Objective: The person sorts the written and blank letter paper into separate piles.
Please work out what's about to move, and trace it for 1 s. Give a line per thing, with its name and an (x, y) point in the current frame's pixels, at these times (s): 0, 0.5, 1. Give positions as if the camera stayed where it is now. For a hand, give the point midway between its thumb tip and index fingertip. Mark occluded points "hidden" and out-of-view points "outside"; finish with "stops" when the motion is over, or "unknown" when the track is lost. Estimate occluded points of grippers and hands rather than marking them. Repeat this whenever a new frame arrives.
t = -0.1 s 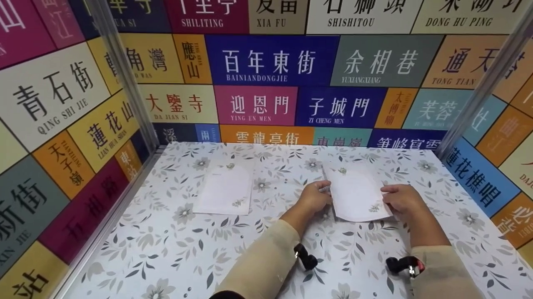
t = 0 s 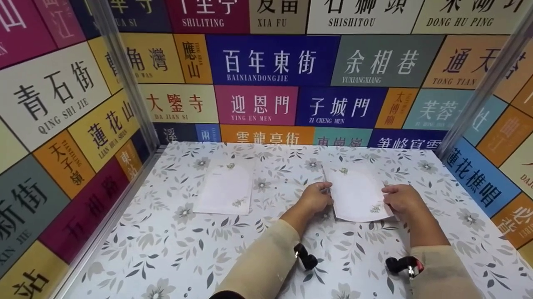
left hand: (337, 190) (338, 187) (327, 180)
right hand: (388, 192) (389, 194) (376, 179)

